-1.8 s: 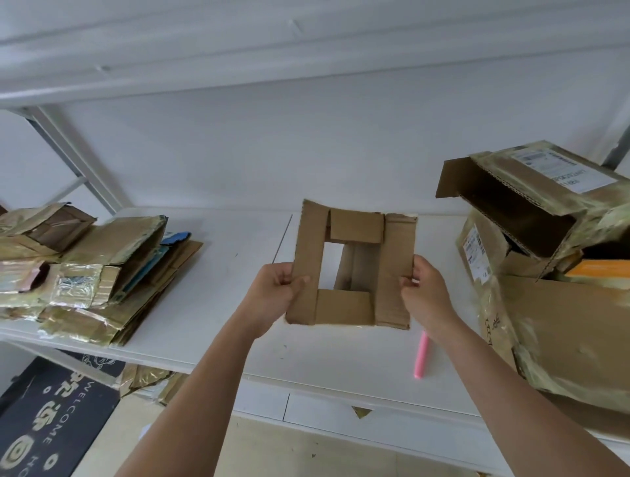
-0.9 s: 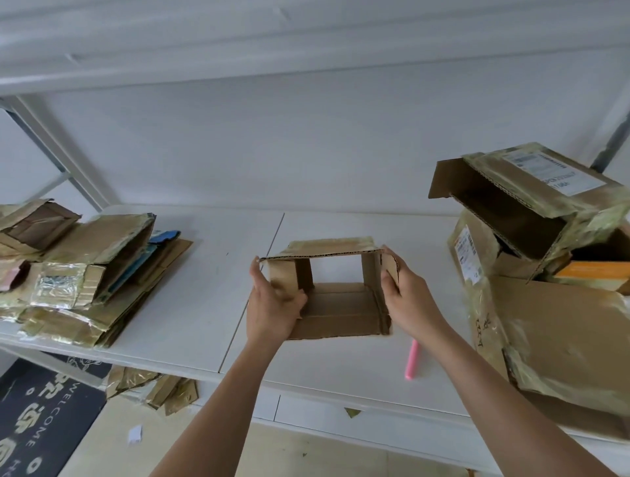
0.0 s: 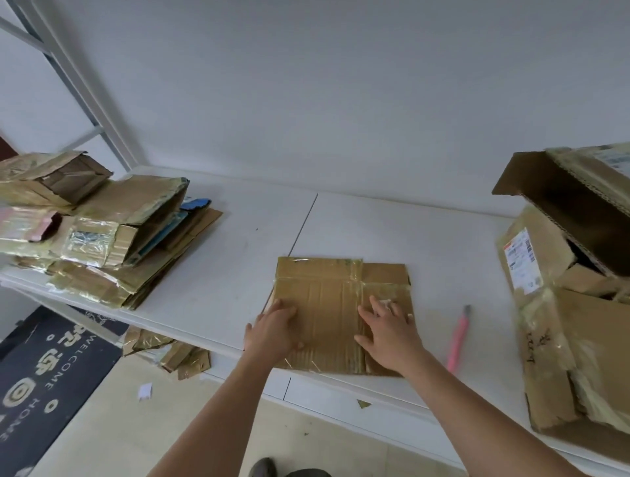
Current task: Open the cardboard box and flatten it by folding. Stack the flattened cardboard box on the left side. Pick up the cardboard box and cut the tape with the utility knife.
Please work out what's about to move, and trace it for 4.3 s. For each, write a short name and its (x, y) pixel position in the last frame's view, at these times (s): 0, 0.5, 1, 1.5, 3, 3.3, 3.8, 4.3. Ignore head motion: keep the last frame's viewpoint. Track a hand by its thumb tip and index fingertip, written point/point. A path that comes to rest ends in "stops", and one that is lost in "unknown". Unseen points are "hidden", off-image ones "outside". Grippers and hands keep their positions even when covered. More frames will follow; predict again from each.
plain brown cardboard box: (340, 315) (328, 305) (150, 212) (82, 223) (127, 215) stops
narrow taped cardboard box with shipping label: (576, 202) (576, 202) (576, 202) (576, 202) (576, 202) (576, 202) (576, 202) (549, 198)
left hand: (300, 342)/(295, 308) (287, 281)/(284, 284) (140, 235)/(137, 240) (92, 249)/(83, 220) (158, 221)/(160, 214) (280, 237)/(281, 224) (498, 260)/(487, 241) (473, 225)/(456, 203)
right hand: (354, 333)/(358, 303) (358, 324)/(363, 299) (236, 233)/(265, 198) (164, 218)/(170, 210) (192, 214)/(199, 207) (317, 237)/(325, 230) (597, 286)/(601, 268) (575, 219)/(600, 196)

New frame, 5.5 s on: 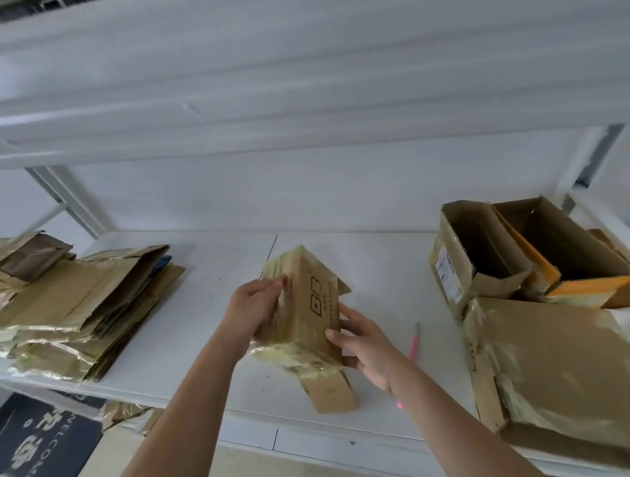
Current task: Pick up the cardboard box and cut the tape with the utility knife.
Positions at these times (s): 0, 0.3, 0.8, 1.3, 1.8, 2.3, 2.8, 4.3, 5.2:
narrow taped cardboard box with shipping label: (300, 315) (325, 321) (332, 352) (346, 347) (347, 351) (347, 351) (358, 352) (359, 344) (357, 344)
pink utility knife: (412, 356) (404, 386) (419, 311) (379, 300) (364, 307) (406, 394) (458, 401) (455, 369) (464, 410)
left hand: (283, 279)/(287, 277) (331, 306)/(304, 267) (337, 330)/(308, 298) (332, 333)/(314, 302) (334, 336)/(317, 306) (334, 334)/(313, 305) (353, 338)/(350, 298) (370, 350)/(367, 314) (369, 343)/(368, 315)
right hand: (323, 333)/(329, 302) (400, 357)/(390, 335) (402, 309)/(408, 310) (352, 291)/(357, 300) (342, 300)/(350, 307) (365, 376)/(376, 392) (422, 374)/(428, 382) (434, 343)/(431, 345) (436, 370)/(437, 383)

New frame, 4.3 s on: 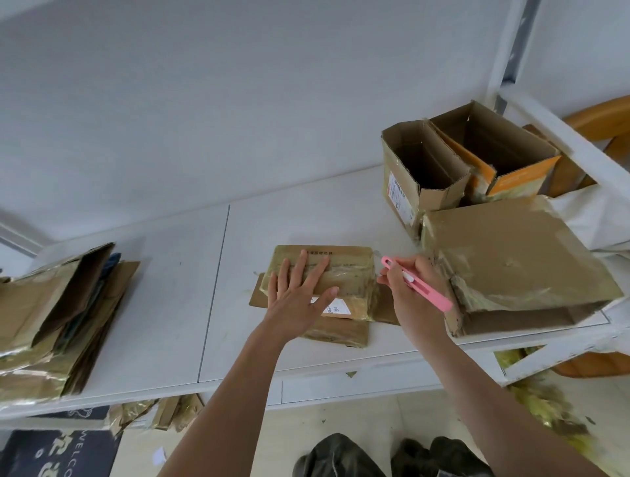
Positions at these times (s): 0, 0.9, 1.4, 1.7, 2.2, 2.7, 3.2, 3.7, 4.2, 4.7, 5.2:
narrow taped cardboard box with shipping label: (323, 285) (322, 286) (317, 303) (293, 308) (290, 297) stops
pink utility knife: (415, 283) (425, 317) (389, 291) (401, 304) (384, 266) (365, 266) (368, 277) (378, 268) (357, 267) (352, 268) (353, 275)
left hand: (335, 288)/(327, 256) (333, 282)/(328, 256) (301, 269)/(265, 275) (327, 303)/(295, 248) (310, 314)/(307, 257) (318, 302)/(305, 256) stops
right hand: (391, 264)/(388, 267) (392, 287)/(396, 298) (373, 263)/(371, 266) (379, 276)/(378, 276) (359, 256)/(356, 261) (345, 256)/(343, 260) (346, 266)/(348, 277) (351, 261)/(355, 269) (341, 255)/(344, 262) (336, 254)/(341, 262) (334, 266)/(343, 273)

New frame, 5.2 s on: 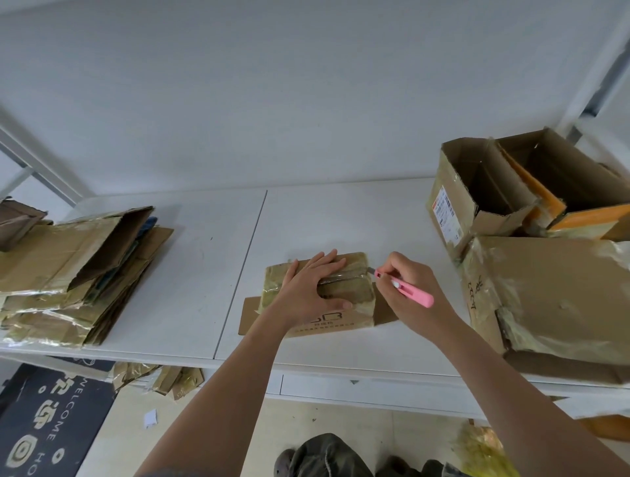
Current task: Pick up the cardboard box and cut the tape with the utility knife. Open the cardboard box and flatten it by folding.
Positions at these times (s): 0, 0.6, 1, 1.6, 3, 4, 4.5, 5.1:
narrow taped cardboard box with shipping label: (319, 295) (311, 297) (314, 302) (309, 281) (310, 283) (291, 289) (274, 291) (245, 324)
pink utility knife: (404, 287) (433, 299) (404, 328) (408, 311) stops
left hand: (352, 304)/(344, 256) (348, 277)/(322, 243) (314, 283)/(308, 281) (312, 275)/(309, 271) (311, 270)/(308, 243) (265, 250)/(262, 240) (230, 318)/(258, 262) (242, 351)/(224, 331)
right hand: (378, 273)/(385, 282) (419, 279)/(415, 280) (397, 312)/(406, 271) (314, 267)/(353, 251) (344, 295)/(347, 264) (348, 271)/(336, 250) (346, 288)/(319, 262) (293, 326)/(292, 309)

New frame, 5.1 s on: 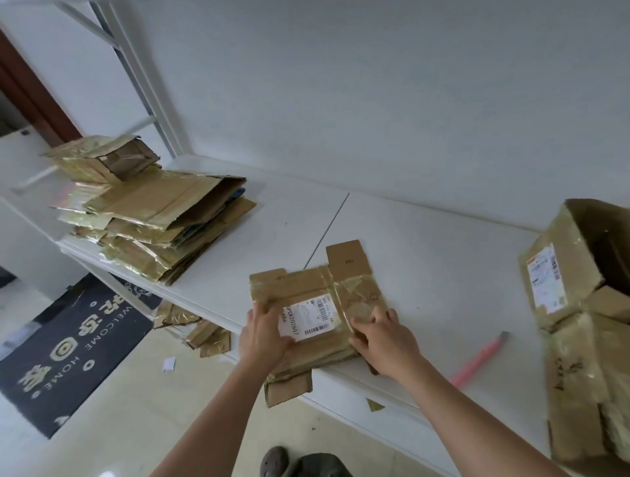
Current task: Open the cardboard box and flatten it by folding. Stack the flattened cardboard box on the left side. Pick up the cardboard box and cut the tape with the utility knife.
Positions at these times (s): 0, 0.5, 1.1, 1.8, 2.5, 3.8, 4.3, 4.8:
narrow taped cardboard box with shipping label: (317, 317) (309, 302) (163, 174) (131, 190) (131, 178) (181, 197) stops
wide taped cardboard box: (591, 393) (591, 393) hidden hidden hidden (616, 412) (572, 409) (408, 277)
left hand: (293, 339)/(281, 314) (259, 282)/(260, 283) (161, 216)/(153, 209) (149, 225)/(152, 201) (153, 204)/(155, 194) (593, 349)/(576, 330) (600, 326)/(560, 347) (382, 209)/(372, 236)
right hand: (350, 333)/(351, 316) (352, 328)/(356, 306) (215, 219)/(260, 178) (182, 212)/(197, 197) (194, 206)/(196, 192) outside outside (498, 298)/(506, 270)

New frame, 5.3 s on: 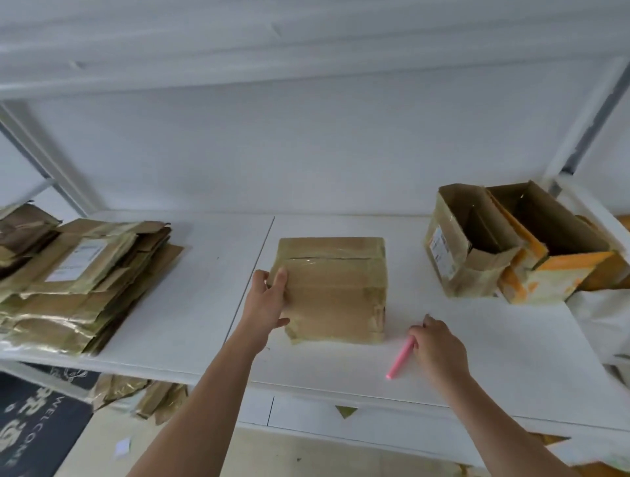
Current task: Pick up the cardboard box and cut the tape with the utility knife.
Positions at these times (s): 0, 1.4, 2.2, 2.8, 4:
wide taped cardboard box: (332, 288) (354, 326) (361, 317) (356, 297) (347, 297)
pink utility knife: (405, 354) (363, 267) (460, 337) (482, 310) (457, 313)
left hand: (281, 267)/(279, 279) (324, 266)/(314, 253) (335, 265)/(326, 256) (320, 258)/(302, 255) (358, 272)/(360, 250)
right hand: (418, 346)/(408, 338) (337, 257)/(345, 263) (402, 326)/(421, 337) (446, 279)/(446, 281) (429, 283)/(429, 292)

